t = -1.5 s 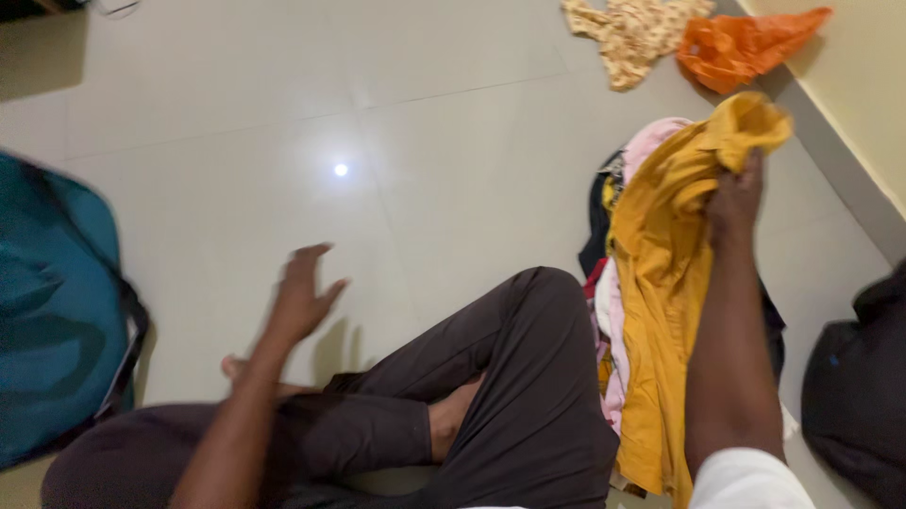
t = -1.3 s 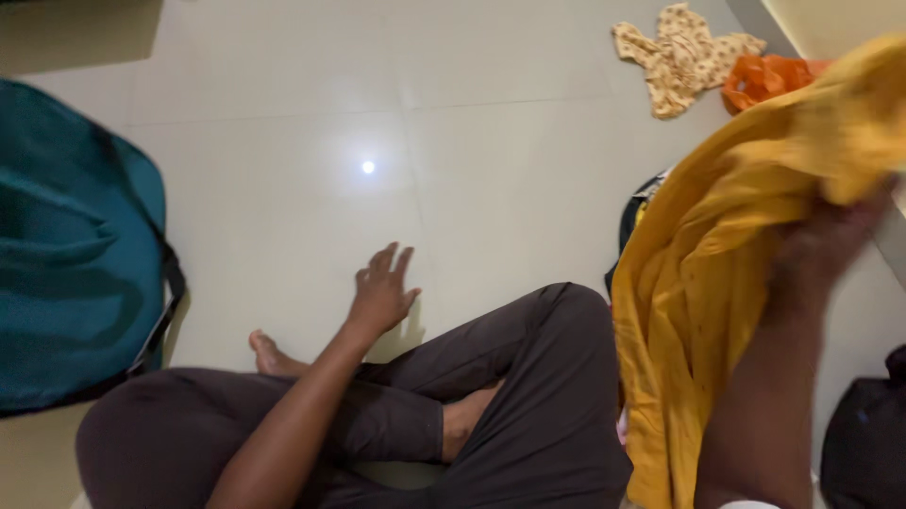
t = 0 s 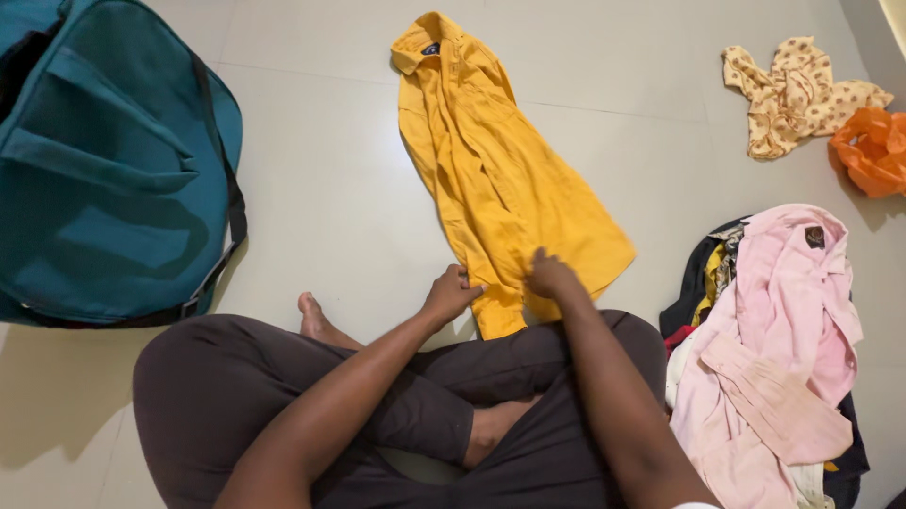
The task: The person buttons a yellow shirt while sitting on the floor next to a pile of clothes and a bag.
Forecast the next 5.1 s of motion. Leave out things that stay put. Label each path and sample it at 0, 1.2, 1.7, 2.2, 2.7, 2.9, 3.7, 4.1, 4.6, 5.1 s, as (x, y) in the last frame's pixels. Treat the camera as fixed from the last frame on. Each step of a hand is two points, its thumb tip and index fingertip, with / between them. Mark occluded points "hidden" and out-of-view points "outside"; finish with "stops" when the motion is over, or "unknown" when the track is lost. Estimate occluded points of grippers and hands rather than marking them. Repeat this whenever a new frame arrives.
yellow button-up shirt: (495, 184) (455, 203) (454, 201) (461, 200) (466, 206) (463, 211) (457, 211) (445, 215) (440, 210) (446, 207)
left hand: (484, 288)/(464, 275) (372, 249)/(363, 246) (410, 240)/(387, 214) (397, 232)/(381, 223) (412, 241)/(405, 244) (418, 248)/(407, 254) (452, 258)/(447, 243) (441, 255)/(438, 261) (427, 242)/(420, 251) (423, 245)/(417, 253)
right hand: (519, 275)/(543, 255) (546, 263)/(556, 251) (507, 258)/(518, 246) (537, 267)/(553, 264) (473, 276)/(489, 276) (466, 274)/(484, 267) (509, 247)/(519, 229) (495, 232)/(491, 235) (506, 197)/(508, 204) (653, 169)/(664, 165)

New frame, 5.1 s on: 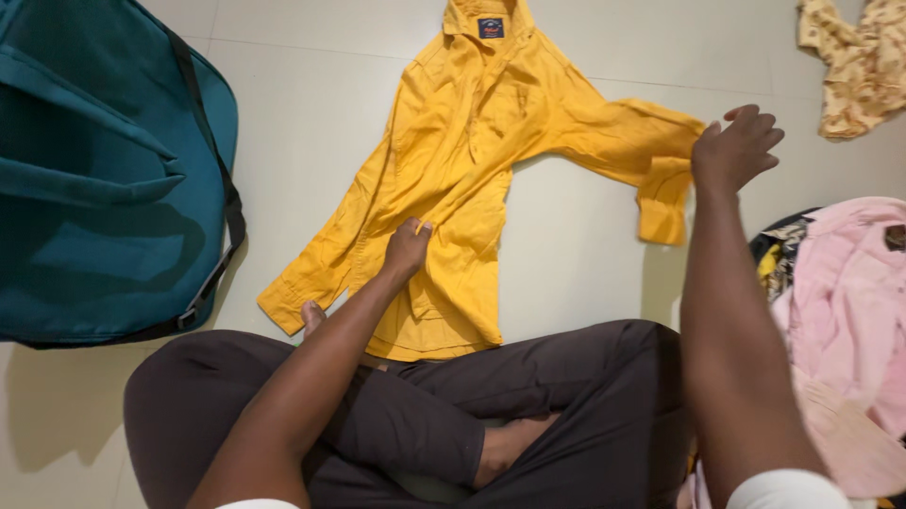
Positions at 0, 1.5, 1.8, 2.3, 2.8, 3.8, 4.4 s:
yellow button-up shirt: (453, 181) (449, 183) (451, 183) (452, 189) (481, 188) (467, 170) (471, 169)
left hand: (428, 225)/(421, 232) (465, 254)/(461, 222) (475, 255)/(465, 218) (469, 262)/(463, 225) (457, 294)/(447, 244) (422, 192)/(397, 148) (415, 182)/(393, 140)
right hand: (705, 134)/(720, 128) (620, 170)/(639, 157) (552, 182)/(566, 162) (519, 246)/(528, 201) (539, 299)/(544, 238) (480, 230)/(503, 185) (497, 222)/(510, 188)

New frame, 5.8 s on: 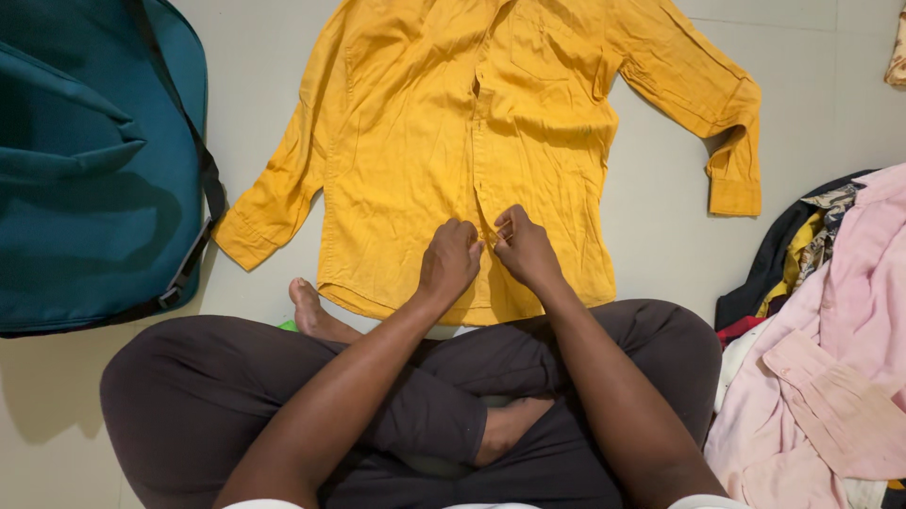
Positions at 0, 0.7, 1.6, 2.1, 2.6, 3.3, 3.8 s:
yellow button-up shirt: (470, 139) (471, 141) (473, 142) (479, 143) (481, 147) (486, 148) (473, 149)
left hand: (481, 245)/(472, 239) (470, 240)/(464, 241) (463, 222)/(456, 226) (480, 239)/(466, 230) (477, 228)/(466, 233) (450, 227)/(443, 230) (427, 218)/(418, 217)
right hand: (500, 243)/(502, 229) (479, 242)/(490, 241) (490, 247)/(488, 242) (490, 237)/(485, 236) (487, 228)/(486, 237) (519, 247)/(516, 244) (508, 240)/(503, 229)

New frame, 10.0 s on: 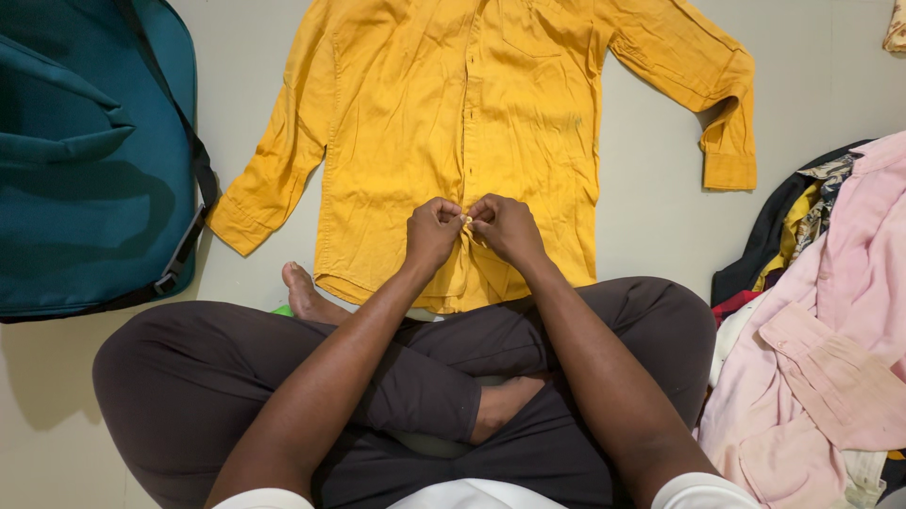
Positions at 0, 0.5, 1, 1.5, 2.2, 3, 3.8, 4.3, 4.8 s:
left hand: (464, 215)/(457, 214) (460, 215)/(457, 211) (454, 215)/(448, 210) (454, 277)/(471, 250) (426, 265)/(426, 254) (439, 232)/(405, 179) (427, 209)/(386, 164) (456, 190)/(445, 186) (455, 195)/(443, 185)
right hand: (475, 225)/(474, 217) (470, 228)/(476, 223) (479, 243)/(485, 234) (485, 222)/(494, 216) (462, 252)/(466, 241) (480, 240)/(510, 163) (489, 210)/(521, 154) (463, 206)/(473, 199) (482, 194)/(483, 191)

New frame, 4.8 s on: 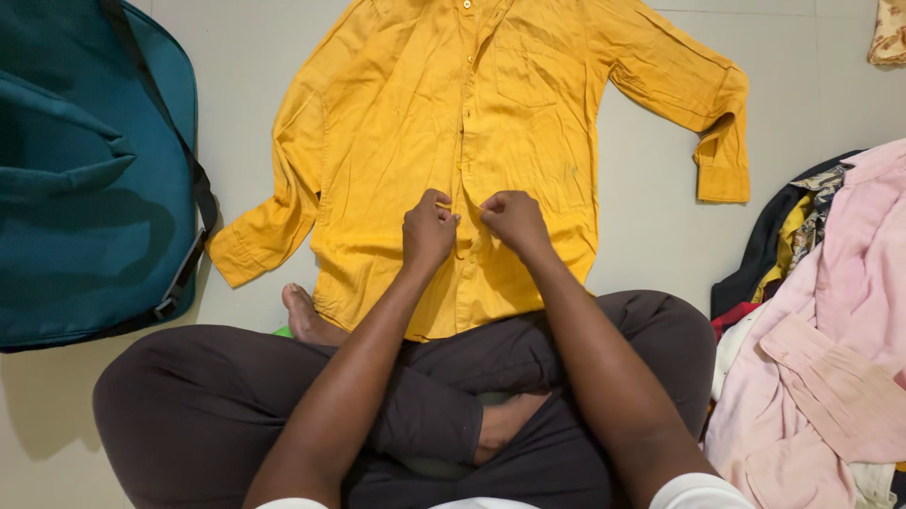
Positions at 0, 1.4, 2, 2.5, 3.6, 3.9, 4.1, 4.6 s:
right hand: (484, 213)/(485, 211) (472, 209)/(471, 198) (476, 206)/(481, 191) (476, 206)/(477, 203) stops

